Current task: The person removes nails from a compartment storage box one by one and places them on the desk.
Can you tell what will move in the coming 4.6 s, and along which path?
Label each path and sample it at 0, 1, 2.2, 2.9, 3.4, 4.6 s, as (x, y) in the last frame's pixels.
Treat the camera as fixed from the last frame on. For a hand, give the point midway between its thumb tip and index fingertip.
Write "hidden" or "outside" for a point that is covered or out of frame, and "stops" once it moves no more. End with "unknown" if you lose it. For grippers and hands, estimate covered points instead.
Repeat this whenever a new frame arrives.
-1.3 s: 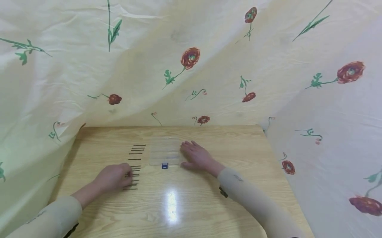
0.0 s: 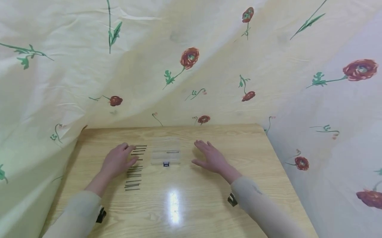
thin dark metal nail: (173, 152) (173, 152) (173, 152) (173, 150) (172, 151) (137, 168)
left hand: (143, 154) (169, 151) (176, 154) (176, 153) (174, 153) (141, 170)
right hand: (201, 152) (189, 153) (182, 154) stops

